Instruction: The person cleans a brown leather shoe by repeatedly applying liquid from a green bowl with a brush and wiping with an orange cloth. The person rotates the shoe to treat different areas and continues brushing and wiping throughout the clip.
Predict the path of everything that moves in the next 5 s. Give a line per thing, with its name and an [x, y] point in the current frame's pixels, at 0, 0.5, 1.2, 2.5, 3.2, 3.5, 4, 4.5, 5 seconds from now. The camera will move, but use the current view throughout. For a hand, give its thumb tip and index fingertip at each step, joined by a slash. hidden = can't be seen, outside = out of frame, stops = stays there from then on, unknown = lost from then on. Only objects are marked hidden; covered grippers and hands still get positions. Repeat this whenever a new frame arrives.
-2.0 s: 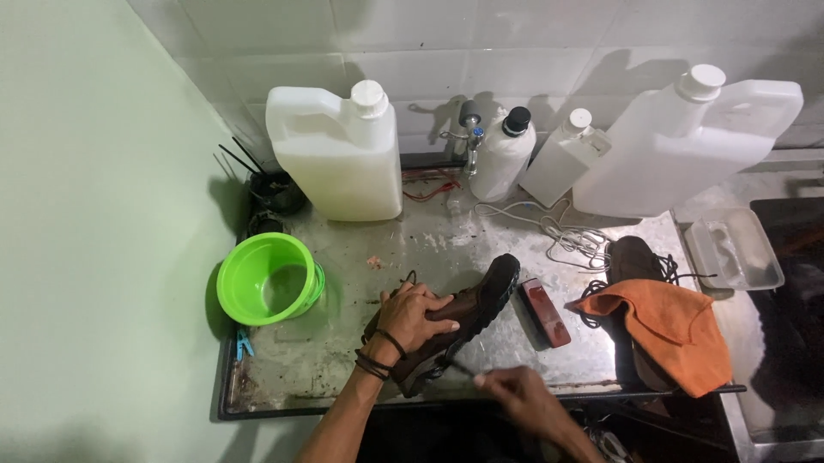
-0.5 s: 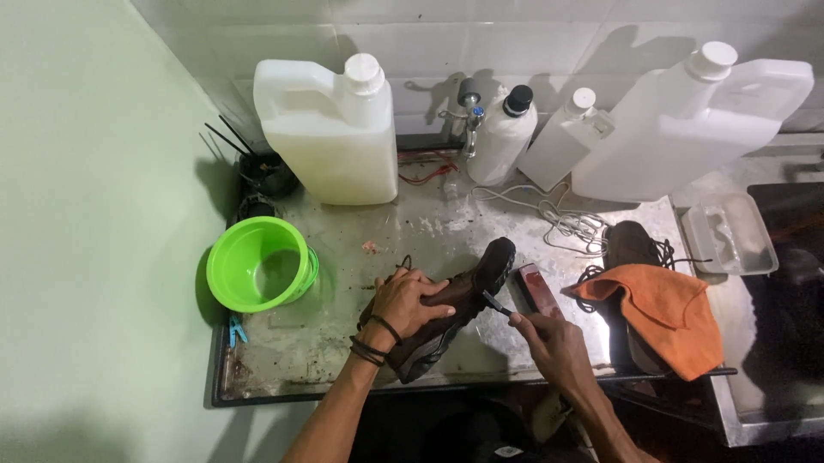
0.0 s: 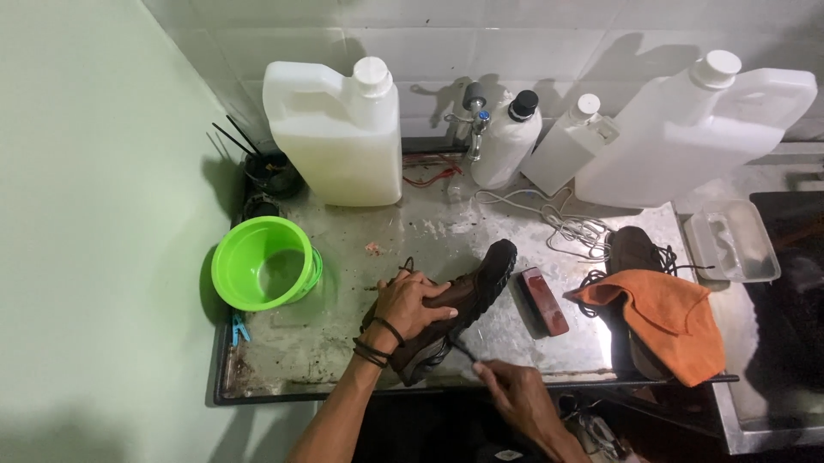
thin black brush: [470, 356] [525, 296] [491, 319] [527, 265] [492, 317] [532, 260] [487, 336] [495, 335] [495, 336]
right hand: [478, 369]/[476, 377] [529, 312]/[528, 312] [503, 328]/[500, 335] [542, 268]/[544, 288] [507, 331]/[506, 334] [542, 268]/[541, 278] [498, 349]/[499, 350] [504, 345]/[505, 340] [503, 353]/[504, 349]

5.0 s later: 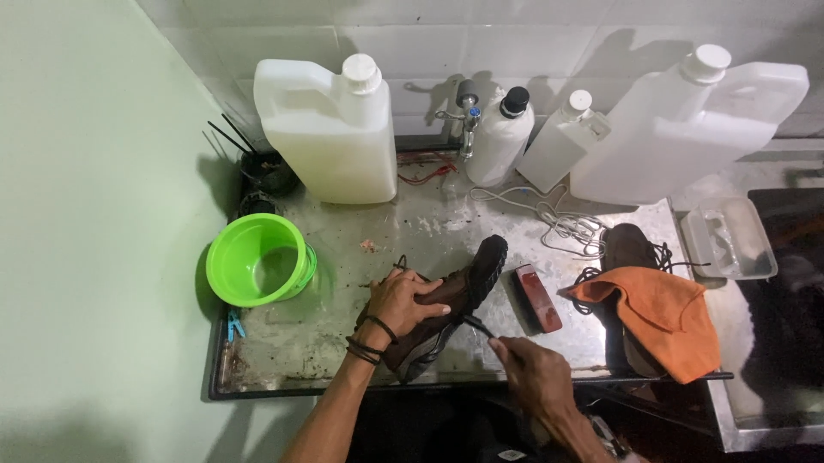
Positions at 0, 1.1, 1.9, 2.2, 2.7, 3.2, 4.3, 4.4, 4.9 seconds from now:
thin black brush: [487, 332] [495, 305] [507, 304] [490, 307] [454, 356] [463, 337] [486, 317] [487, 307] [495, 303]
right hand: [494, 349]/[496, 345] [506, 324]/[496, 333] [510, 316]/[505, 326] [501, 319]/[503, 330] [463, 366]/[461, 376] [472, 348]/[472, 356] [493, 326]/[500, 336] [490, 320]/[498, 324] [501, 319]/[503, 326]

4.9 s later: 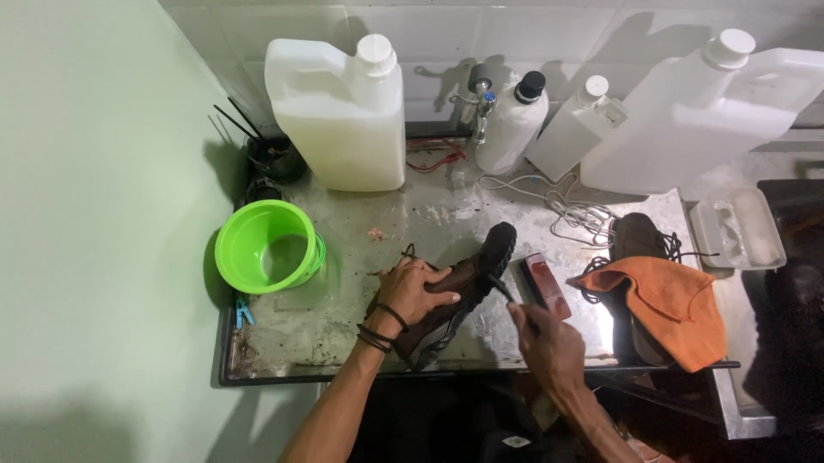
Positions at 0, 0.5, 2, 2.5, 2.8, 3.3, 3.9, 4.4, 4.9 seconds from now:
brown leather boot: [448, 293] [447, 293] [444, 294] [445, 294] [446, 295] [446, 295] [445, 283] [446, 285] [436, 310]
thin black brush: [507, 295] [505, 289] [527, 247] [522, 253] [523, 257] [492, 313] [365, 278] [253, 248] [387, 225]
left hand: [458, 297]/[451, 276] [456, 296]/[449, 271] [454, 296]/[448, 272] [455, 297]/[449, 272] [455, 299]/[449, 271] [455, 298]/[448, 275] [452, 305]/[437, 300] [461, 290]/[436, 276] [457, 305]/[437, 295]
right hand: [514, 312]/[515, 318] [513, 295]/[516, 309] [539, 251]/[552, 286] [532, 260]/[531, 278] [537, 267]/[538, 283] [505, 323]/[506, 327] [269, 240]/[271, 244] [279, 254]/[281, 264] [408, 260]/[395, 224]

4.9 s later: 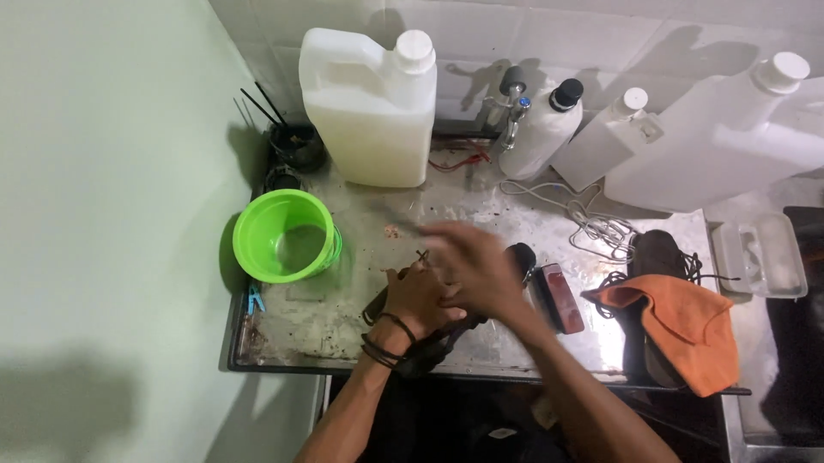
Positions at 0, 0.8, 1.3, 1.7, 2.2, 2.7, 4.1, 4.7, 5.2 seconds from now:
brown leather boot: [451, 315] [460, 309] [457, 309] [459, 312] [457, 310] [458, 307] [465, 305] [461, 305] [454, 304]
thin black brush: [412, 228] [559, 271] [560, 278] [560, 280] [545, 288] [552, 273] [545, 283] [554, 286] [505, 325]
left hand: [472, 312]/[452, 300] [464, 316]/[459, 291] [464, 317]/[460, 295] [465, 317]/[460, 291] [462, 320]/[460, 293] [459, 315]/[456, 290] stops
right hand: [431, 265]/[420, 228] [568, 281]/[566, 296] [575, 284]/[572, 301] [572, 285]/[573, 305] [563, 303]/[557, 308] [566, 286]/[568, 305] [556, 301]/[564, 317] [565, 299]/[566, 318] [514, 343]/[511, 352]

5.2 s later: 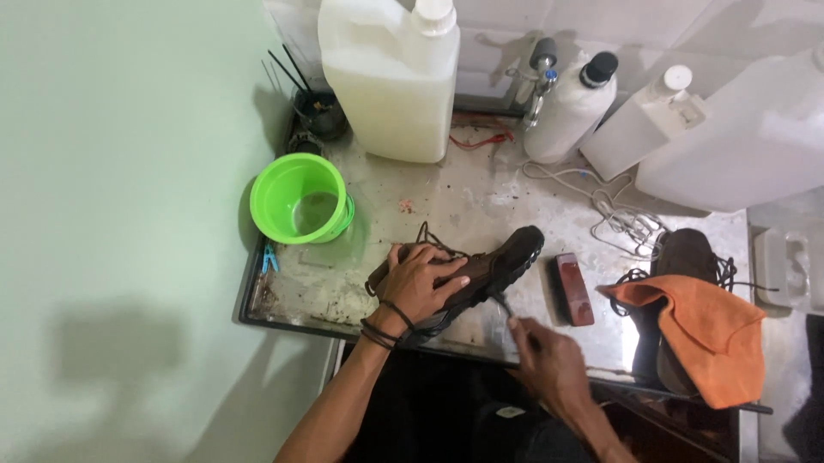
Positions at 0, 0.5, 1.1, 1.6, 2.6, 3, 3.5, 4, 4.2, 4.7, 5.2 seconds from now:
brown leather boot: [453, 280] [451, 279] [447, 276] [446, 274] [451, 274] [451, 274] [451, 274] [444, 276] [464, 286] [477, 280] [458, 289]
thin black brush: [506, 309] [480, 317] [461, 329] [468, 319] [496, 242] [409, 286] [391, 313] [499, 281] [515, 296] [529, 326] [551, 314]
left hand: [464, 281]/[464, 264] [452, 281]/[452, 259] [451, 279]/[447, 257] [449, 277]/[445, 256] [347, 213]/[386, 201] [271, 167]/[309, 161] [210, 192]/[287, 185] [401, 278]/[382, 257] [426, 277]/[418, 268] [437, 250]/[445, 250] [460, 332]/[458, 301]
right hand: [512, 327]/[509, 337] [487, 329]/[482, 334] [470, 347]/[463, 353] [472, 330]/[467, 341] [451, 268]/[470, 281] [337, 337]/[396, 338] [306, 374]/[366, 347] [470, 300]/[479, 304] [510, 314]/[500, 303] [498, 355]/[518, 319] [521, 336]/[540, 315]

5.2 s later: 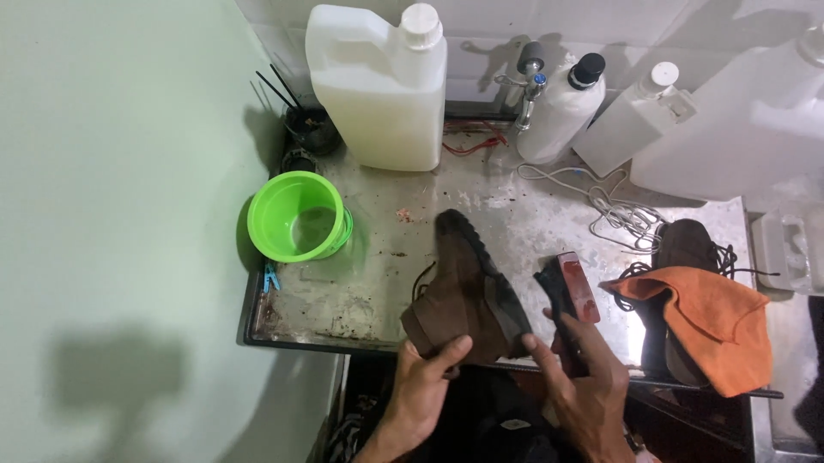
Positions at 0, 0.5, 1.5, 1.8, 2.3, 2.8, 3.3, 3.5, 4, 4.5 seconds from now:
brown leather boot: [463, 296] [470, 291] [442, 274] [441, 279] [443, 272] [438, 271] [440, 271] [439, 271] [443, 272] [439, 264]
thin black brush: [559, 315] [543, 357] [534, 341] [522, 333] [525, 307] [528, 327] [519, 319] [517, 315] [517, 328] [517, 308]
left hand: [469, 340]/[464, 308] [483, 339]/[472, 305] [466, 322]/[465, 311] [466, 327]/[463, 308] [486, 322]/[483, 312] [483, 322]/[485, 315] [473, 319]/[472, 308] [475, 324]/[471, 313] [472, 321]/[472, 305] [472, 306]/[468, 291]
right hand: [530, 339]/[548, 317] [555, 371]/[533, 377] [551, 367]/[549, 349] [544, 369]/[537, 335] [536, 332]/[531, 307] [543, 357]/[540, 329] [527, 341]/[525, 312] [526, 340]/[525, 313] [534, 356]/[529, 329] [528, 332]/[524, 307]

